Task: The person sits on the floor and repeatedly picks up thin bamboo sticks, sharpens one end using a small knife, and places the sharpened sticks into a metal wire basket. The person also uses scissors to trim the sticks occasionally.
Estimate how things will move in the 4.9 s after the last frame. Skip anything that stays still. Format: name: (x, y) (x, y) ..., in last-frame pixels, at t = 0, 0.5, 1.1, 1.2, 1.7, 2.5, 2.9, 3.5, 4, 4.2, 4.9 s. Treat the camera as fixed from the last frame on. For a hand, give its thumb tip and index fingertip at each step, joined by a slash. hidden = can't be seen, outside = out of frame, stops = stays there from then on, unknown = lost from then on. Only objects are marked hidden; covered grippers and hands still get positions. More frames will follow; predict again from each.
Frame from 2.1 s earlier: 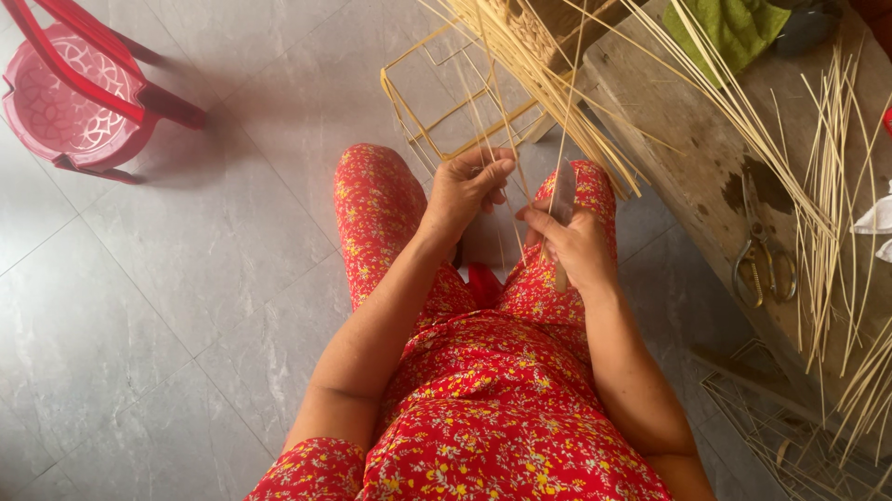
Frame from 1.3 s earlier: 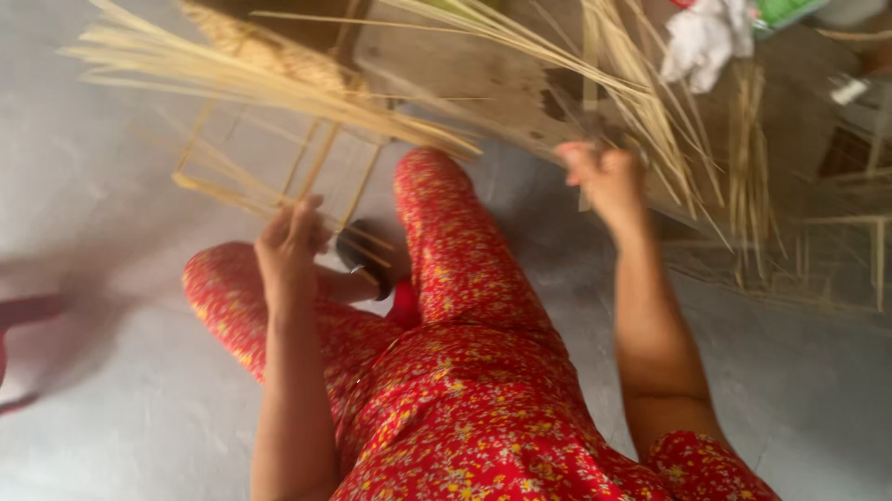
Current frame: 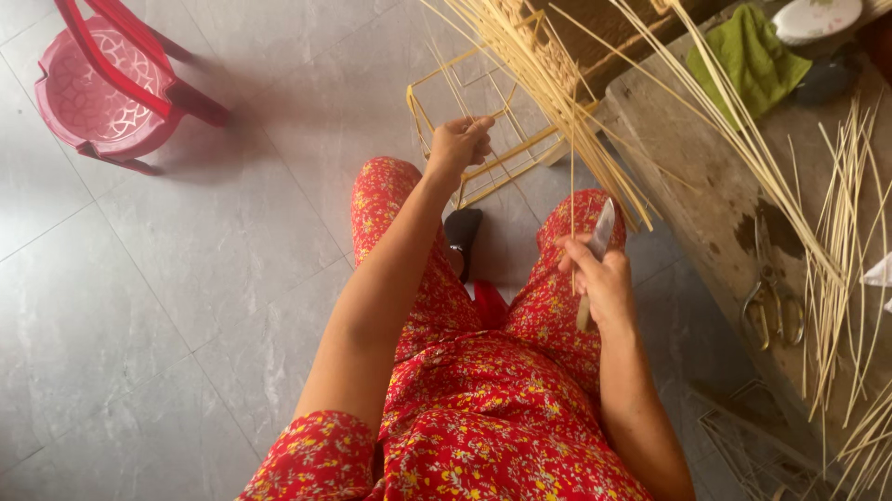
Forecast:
small knife with wooden handle: (594, 259) (601, 261) (652, 288) (654, 294) (709, 349) (662, 388) (659, 386) (654, 388) (642, 376) (647, 377) (639, 368)
thin bamboo strip: (573, 188) (578, 194) (666, 198) (673, 188) (669, 363) (653, 312) (654, 312) (653, 304) (644, 292) (645, 288) (638, 281)
thin bamboo strip: (467, 111) (484, 102) (516, 122) stops
thin bamboo strip: (446, 104) (458, 95) (478, 106) stops
left hand: (488, 121)/(493, 128) (481, 112)/(470, 124) (604, 337)/(635, 326) (610, 336)/(635, 330) (636, 346)/(658, 337) (636, 322)/(655, 301) (629, 315)/(653, 299) (622, 306)/(650, 300) (616, 290)/(641, 288) (620, 292)/(638, 285) (623, 291)/(630, 274)
right hand: (572, 245)/(563, 245) (575, 250)/(566, 239) (640, 272)/(631, 272) (642, 279)/(634, 280) (771, 364)/(680, 277) (701, 376)/(689, 304) (696, 370)/(678, 301) (688, 369)/(673, 301) (676, 347)/(660, 292) (682, 349)/(661, 287) (676, 339)/(651, 279)

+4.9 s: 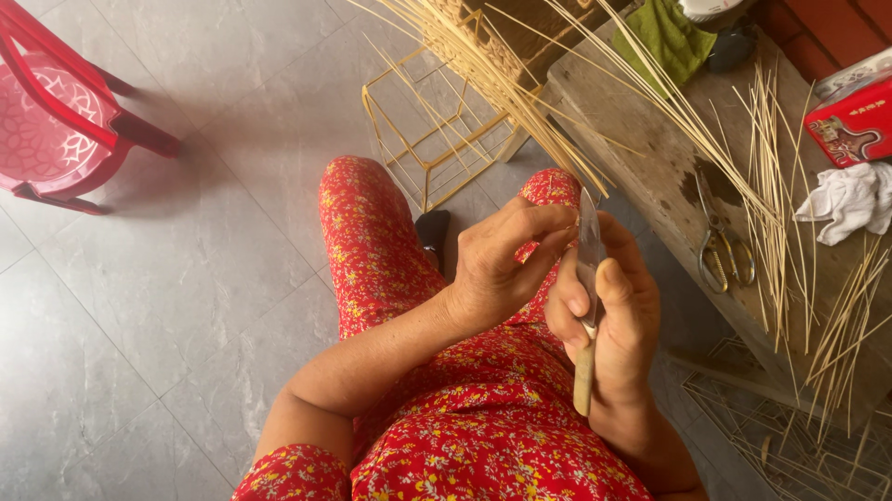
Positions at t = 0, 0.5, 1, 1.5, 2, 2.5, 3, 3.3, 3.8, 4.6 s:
small knife with wooden handle: (588, 299) (586, 295) (576, 301) (587, 293) (583, 290) (553, 294) (544, 296) (578, 270) (712, 320) (757, 326)
thin bamboo strip: (576, 220) (574, 218) (566, 219) (573, 212) (575, 209) (534, 194) (488, 188) (572, 251) (731, 277) hidden
left hand: (567, 234)/(567, 213) (567, 233)/(564, 213) (554, 226)/(556, 212) (560, 219)/(563, 203) (556, 218)/(563, 190) (536, 196)/(533, 184) (449, 146)/(448, 145) (540, 284)/(554, 280) (606, 331)/(635, 319) (456, 171)/(456, 164)
right hand: (615, 265)/(588, 217) (612, 260)/(588, 218) (598, 265)/(571, 218) (603, 250)/(580, 208) (595, 245)/(571, 209) (543, 238)/(522, 212) (519, 244)/(505, 231) (573, 239)/(552, 232) (709, 291)/(700, 290) (755, 288)/(750, 284)

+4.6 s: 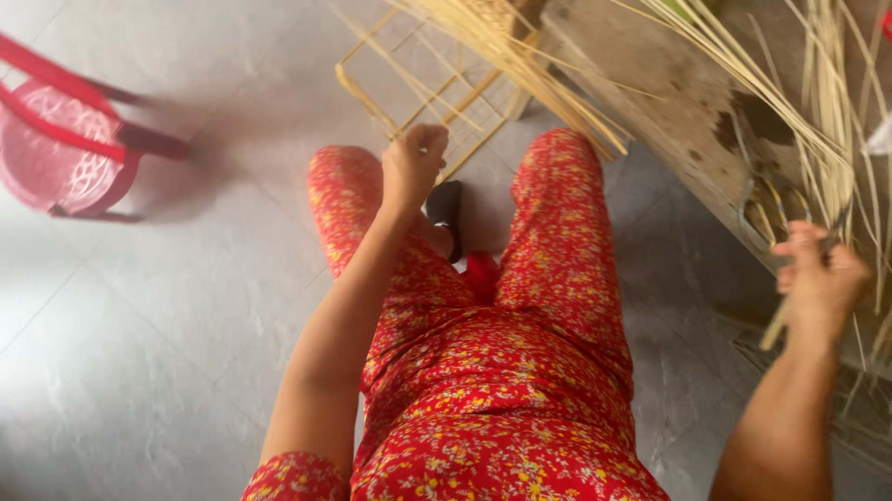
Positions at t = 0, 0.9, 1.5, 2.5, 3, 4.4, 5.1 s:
small knife with wooden handle: (804, 278) (571, 216) (614, 218) (579, 295) (574, 296) (569, 280) (521, 280)
thin bamboo strip: (439, 70) (394, 52) (484, 134) (565, 203) (563, 203) (556, 191) (468, 171)
left hand: (445, 139)/(445, 131) (425, 80)/(431, 81) (500, 162)/(501, 175) (549, 227)/(555, 189) (548, 224)/(552, 189) (525, 207)/(524, 159) (466, 136)/(468, 121)
right hand: (802, 235)/(797, 231) (543, 193)/(535, 181) (580, 181)/(581, 180) (602, 253)/(582, 194) (594, 257)/(577, 200) (571, 219)/(546, 198) (484, 234)/(472, 224)

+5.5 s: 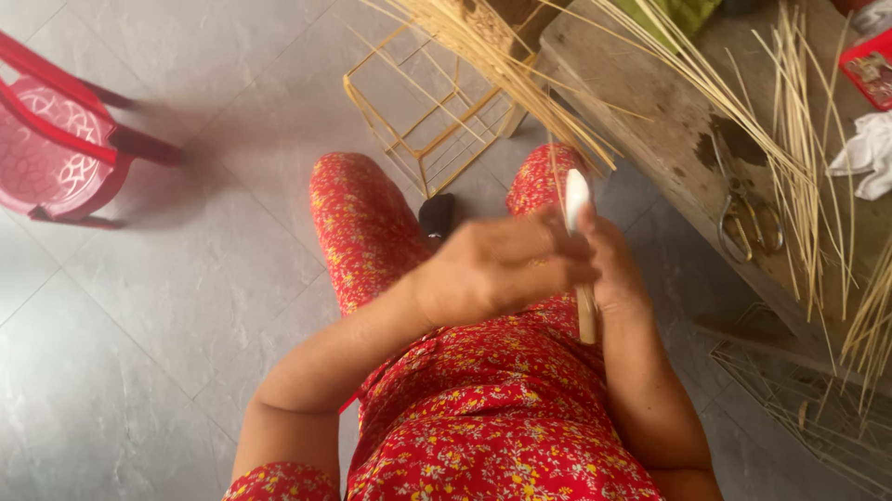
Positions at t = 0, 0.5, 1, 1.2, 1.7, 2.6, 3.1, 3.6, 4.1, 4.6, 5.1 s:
small knife with wooden handle: (581, 256) (767, 306) (811, 328) (826, 336) (679, 286) (548, 260) (582, 284) (587, 299) (586, 302) (579, 301) (590, 294)
thin bamboo strip: (560, 202) (769, 245) outside hidden hidden hidden hidden hidden hidden hidden hidden
thin bamboo strip: (414, 84) (414, 84) (414, 84) (414, 84) (414, 84) (510, 183) (556, 192) (560, 197) (562, 198) stops
left hand: (561, 272)/(577, 269) (599, 295)/(631, 287) (480, 175)/(488, 159) (435, 127)/(438, 117) (472, 138)/(481, 131) (519, 169)/(522, 138) (548, 214)/(552, 183) (548, 222)/(554, 194) (552, 224)/(558, 192) (547, 217)/(556, 195) (545, 219)/(552, 195)
right hand: (584, 212)/(552, 223) (766, 257)/(750, 263) outside/(891, 299) (840, 260)/(828, 260) (668, 244)/(656, 238) (511, 238)/(505, 243) (603, 248)/(579, 183) (603, 242)/(575, 195) (602, 246)/(575, 199) (593, 237)/(570, 201) (600, 227)/(575, 191)

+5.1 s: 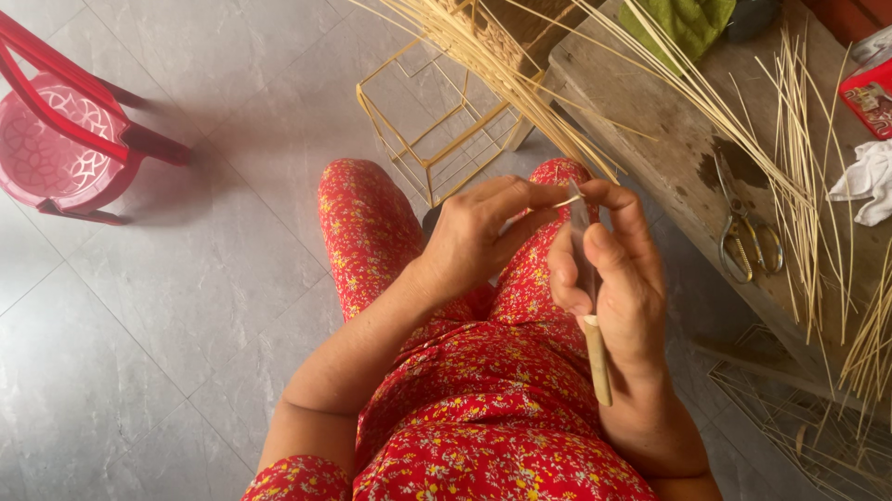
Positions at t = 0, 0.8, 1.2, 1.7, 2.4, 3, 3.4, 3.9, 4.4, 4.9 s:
small knife with wooden handle: (588, 292) (556, 296) (524, 289) (583, 267) (599, 273) (617, 263) (619, 266) (760, 329) outside (750, 216)
thin bamboo strip: (569, 200) (536, 181) (480, 173) (574, 239) (594, 133) (625, 146) (589, 165) (762, 271) outside hidden
left hand: (547, 220)/(554, 196) (534, 180)/(530, 166) (488, 112)/(495, 103) (566, 304)/(592, 310) (554, 298)/(579, 287) (553, 255)/(553, 255) (568, 268)/(568, 267) (573, 281)/(580, 269) (549, 266)/(554, 259) (533, 257)/(536, 249)
right hand: (600, 227)/(577, 192) (520, 216)/(503, 208) (489, 242)/(479, 239) (575, 227)/(551, 236) (583, 232)/(573, 234) (607, 223)/(598, 215) (601, 232)/(592, 222) (775, 273)/(769, 279) (881, 294)/(883, 287) (634, 129)/(638, 131)

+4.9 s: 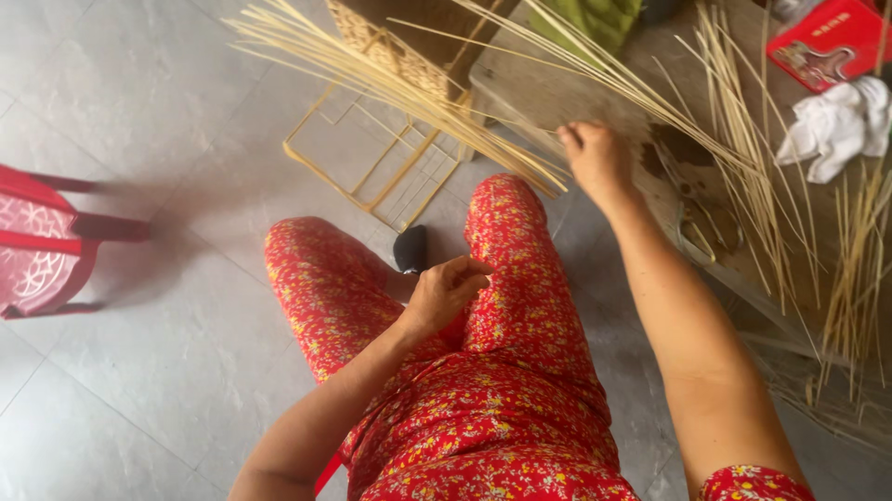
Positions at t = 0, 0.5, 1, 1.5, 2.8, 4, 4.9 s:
small knife with wooden handle: (697, 194) (551, 132) (537, 114) (528, 98) (484, 281) (493, 326) (492, 316)
wider flat bamboo strip: hidden (448, 90) (438, 85) (434, 30) (364, 212) (453, 240) (455, 238)
left hand: (484, 281)/(487, 271) (448, 266)/(452, 259) (435, 254)/(440, 249) (431, 251)/(436, 245) (365, 205)/(335, 134) (457, 278)/(454, 217) (431, 275)/(455, 214)
right hand: (564, 130)/(570, 131) (500, 122)/(507, 117) (502, 106)/(515, 110) (500, 97)/(505, 96) (447, 235)/(441, 231) (483, 288)/(454, 213) (475, 265)/(458, 231)

